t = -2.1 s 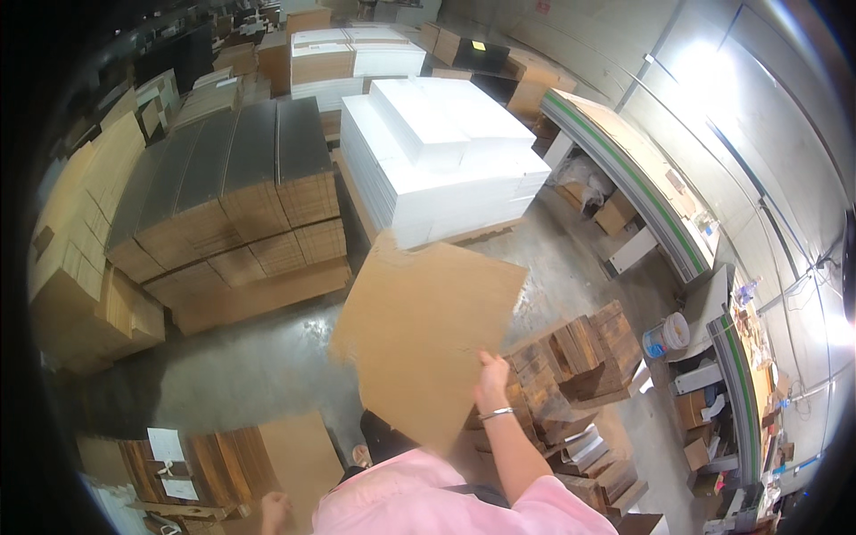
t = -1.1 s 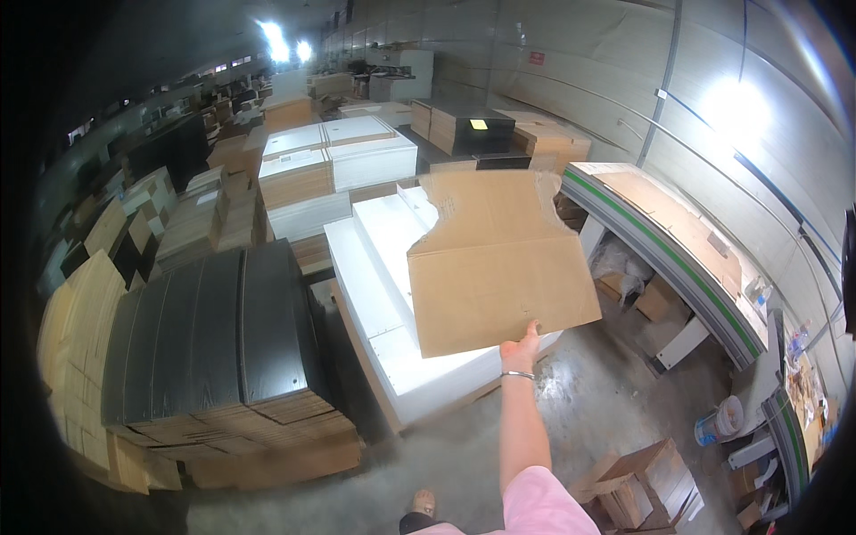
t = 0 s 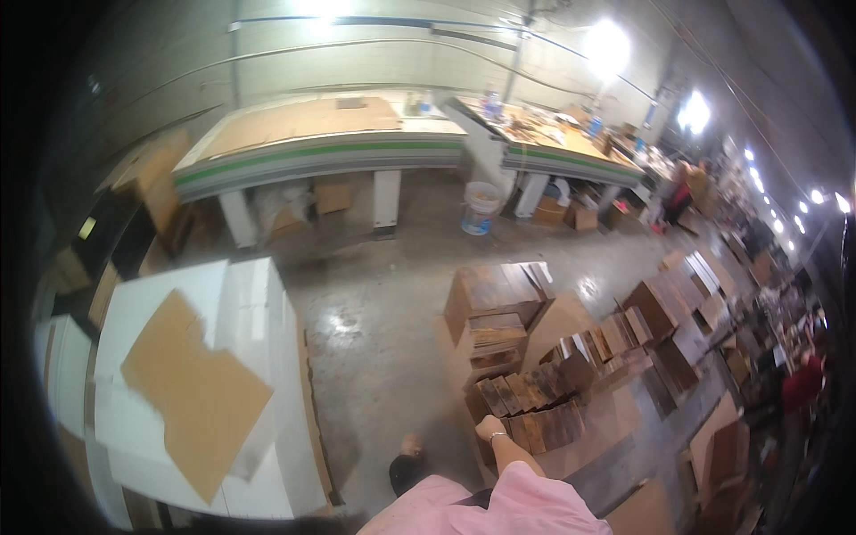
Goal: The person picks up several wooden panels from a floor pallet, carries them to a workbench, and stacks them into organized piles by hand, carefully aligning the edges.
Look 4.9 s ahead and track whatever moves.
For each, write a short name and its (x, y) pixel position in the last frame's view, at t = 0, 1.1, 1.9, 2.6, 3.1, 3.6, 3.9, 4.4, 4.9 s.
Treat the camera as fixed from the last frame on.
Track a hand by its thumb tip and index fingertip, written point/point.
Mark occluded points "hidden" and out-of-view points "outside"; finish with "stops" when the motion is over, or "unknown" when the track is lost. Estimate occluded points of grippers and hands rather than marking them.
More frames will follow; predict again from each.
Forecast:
left hand: (303, 534)/outside (299, 296)/(296, 299) (382, 204)/(380, 206) (458, 190)/(454, 193) (561, 180)/(561, 183) (563, 144)/(563, 145) (558, 137)/(558, 137) (538, 135)/(537, 135) (523, 143)/(520, 143)
right hand: (477, 429)/(481, 429) (468, 342)/(469, 347) (490, 282)/(488, 286) (528, 235)/(525, 239) (556, 248)/(554, 249) (605, 229)/(604, 230) (591, 199)/(590, 202) (595, 190)/(595, 197) (581, 172)/(581, 178)

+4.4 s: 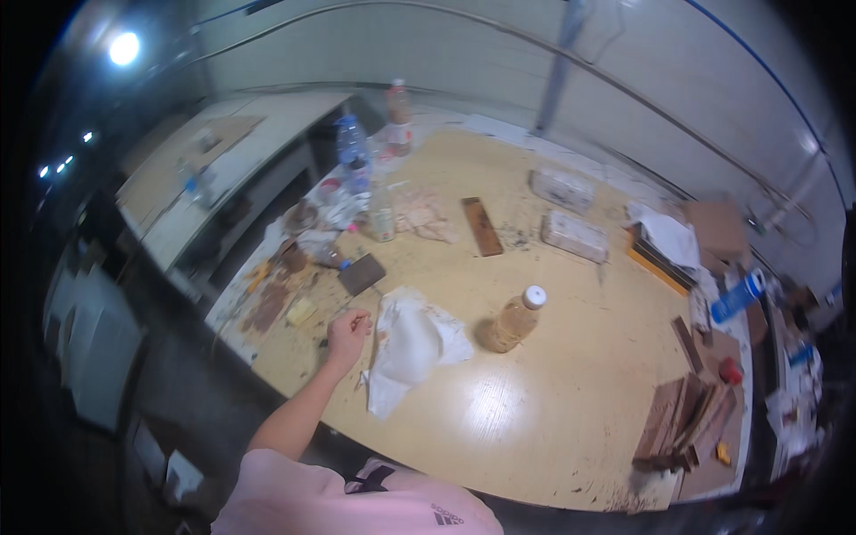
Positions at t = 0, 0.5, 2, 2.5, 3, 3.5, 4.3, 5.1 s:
yellow air blow gun with hose: (257, 277) (257, 277) (504, 489) (514, 493) (501, 474) (414, 429) (480, 475) (513, 520)
left hand: (366, 320)/(369, 317) (256, 336)/(254, 329) (505, 506)/(494, 483) (512, 507)/(492, 492) (504, 490)/(483, 476) (423, 441)/(409, 441) (487, 486)/(468, 473) outside/(498, 525)
right hand: (520, 514)/(520, 516) (543, 454)/(545, 456) (538, 445)/(537, 441) (568, 490)/(570, 482) (561, 493)/(565, 481) (566, 491)/(572, 478) stops

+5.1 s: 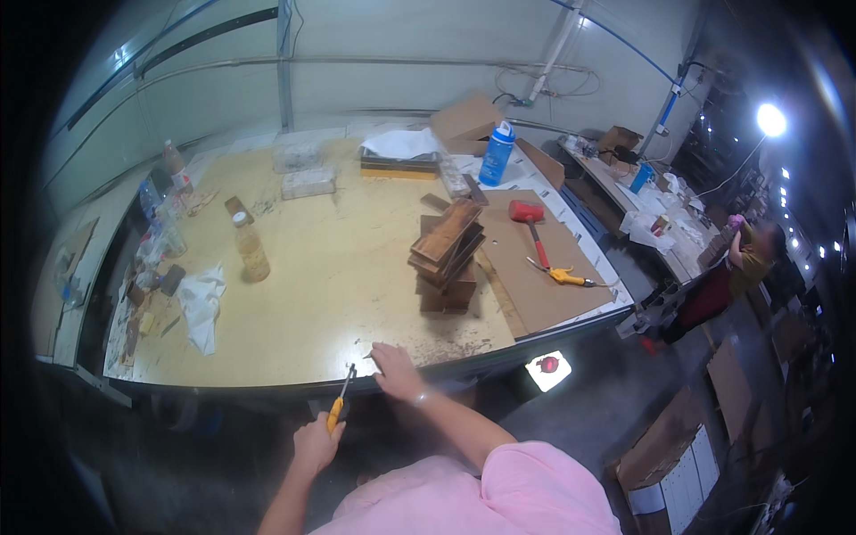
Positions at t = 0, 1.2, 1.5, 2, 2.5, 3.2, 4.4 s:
yellow air blow gun with hose: (336, 411) (328, 410) (220, 419) (122, 356) (117, 330) (122, 348) hidden
white-capped bottle of amber liquid: (250, 249) (250, 249) (250, 249) (250, 249) (250, 249) (250, 249) (208, 252)
left hand: (344, 425)/(328, 422) (344, 418)/(328, 423) (236, 426)/(224, 435) (131, 367)/(120, 366) (124, 344)/(113, 338) (107, 347)/(104, 345) (210, 261)/(198, 249)
right hand: (379, 372)/(375, 354) (471, 359)/(466, 352) (478, 357)/(474, 346) (485, 372)/(487, 363) (438, 420)/(445, 420) (419, 429)/(426, 430) (486, 430)/(486, 433)

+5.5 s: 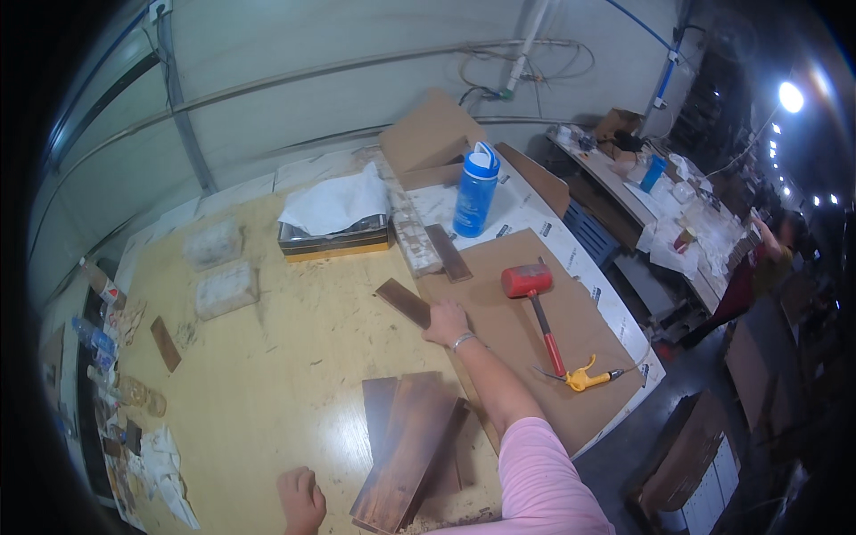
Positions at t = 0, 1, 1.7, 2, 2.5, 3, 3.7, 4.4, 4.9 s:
narrow dark wooden panel: (405, 302) (450, 253) (449, 252) (458, 251) (354, 377) outside (209, 495) (244, 515) (232, 499)
narrow dark wooden panel: (448, 253) (448, 253) (437, 237) (473, 263) (468, 351) (227, 534) (207, 508) outside outside
left hand: (315, 489)/(314, 477) (314, 489)/(309, 475) (316, 492)/(310, 477) (316, 490)/(311, 477) (302, 478)/(289, 458) (234, 502)/(246, 483) (273, 519)/(262, 501) outside/(284, 508) (278, 525)/(277, 495)
right hand: (425, 332)/(436, 313) (449, 285)/(470, 264) (448, 282)/(466, 262) (469, 295)/(482, 274) (504, 399)/(514, 322) (358, 525)/(310, 469) (262, 485)/(277, 470) (285, 518)/(290, 490) outside/(327, 533)

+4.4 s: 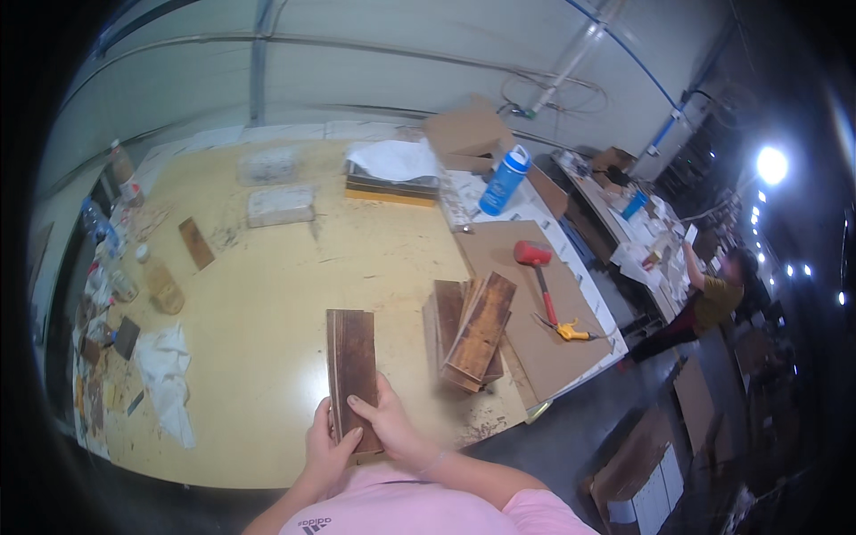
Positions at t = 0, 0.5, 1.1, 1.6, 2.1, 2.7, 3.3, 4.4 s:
narrow dark wooden panel: (333, 374) (353, 337) (360, 359) (412, 346) (412, 346) (385, 354) (368, 359) hidden
narrow dark wooden panel: (356, 379) (410, 347) (397, 362) (512, 348) (512, 348) hidden hidden hidden
single pile of narrow wooden panels: (479, 329) (479, 329) (479, 329) (480, 328) (500, 328) (400, 357) stops
left hand: (359, 430)/(337, 396) (359, 393)/(352, 368) (359, 383)/(356, 375) (463, 334)/(451, 326) (491, 352)/(465, 327) (401, 395)/(383, 362) (363, 379)/(352, 361) (376, 360)/(374, 354)
right hand: (350, 398)/(355, 372) (402, 429)/(396, 408) (491, 397)/(486, 389) (495, 348)/(490, 343) (492, 357)/(488, 339) (402, 396)/(412, 366) (398, 390)/(406, 379) (416, 381)/(399, 378)

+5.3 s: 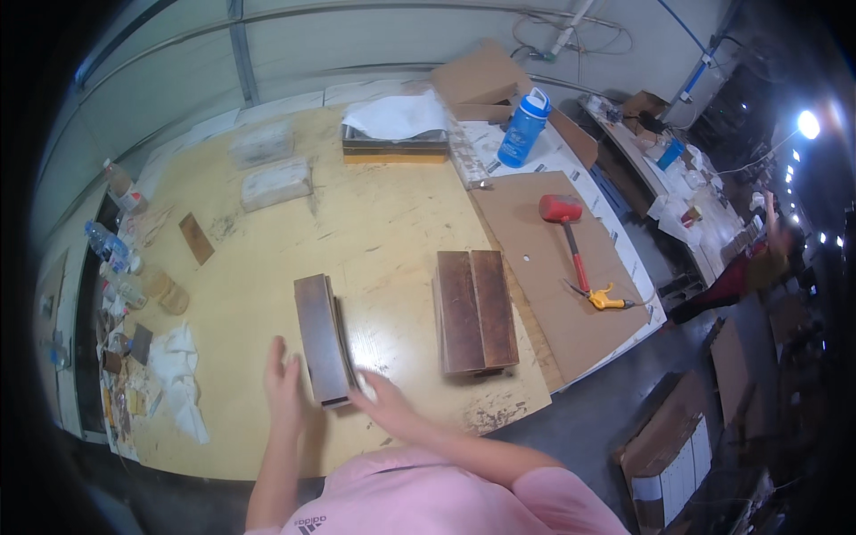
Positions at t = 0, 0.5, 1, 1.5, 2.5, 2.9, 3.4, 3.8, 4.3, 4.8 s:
single pile of narrow wooden panels: (322, 340) (320, 340) (320, 340) (320, 340) (334, 341) (314, 397) (299, 411) (295, 406) (289, 413) (284, 418)
double-wide stack of wooden panels: (475, 312) (470, 311) (427, 344) (400, 369) (396, 376) stops
left hand: (295, 358)/(290, 343) (429, 331)/(445, 332) (387, 375)/(405, 368) (364, 403)/(386, 393) (310, 283)/(329, 292) (289, 338)/(306, 344) (261, 365)/(291, 357) (263, 387)/(295, 377) (270, 419)/(287, 400) (306, 463)/(289, 438)
right hand: (354, 393)/(357, 375) (516, 312)/(492, 314) (468, 344)/(439, 349) (442, 365)/(414, 374) (343, 411)/(360, 389) (346, 467)/(353, 437) (320, 365)/(315, 359) (321, 375)/(308, 378) (323, 399)/(316, 385) (315, 458)/(320, 419)

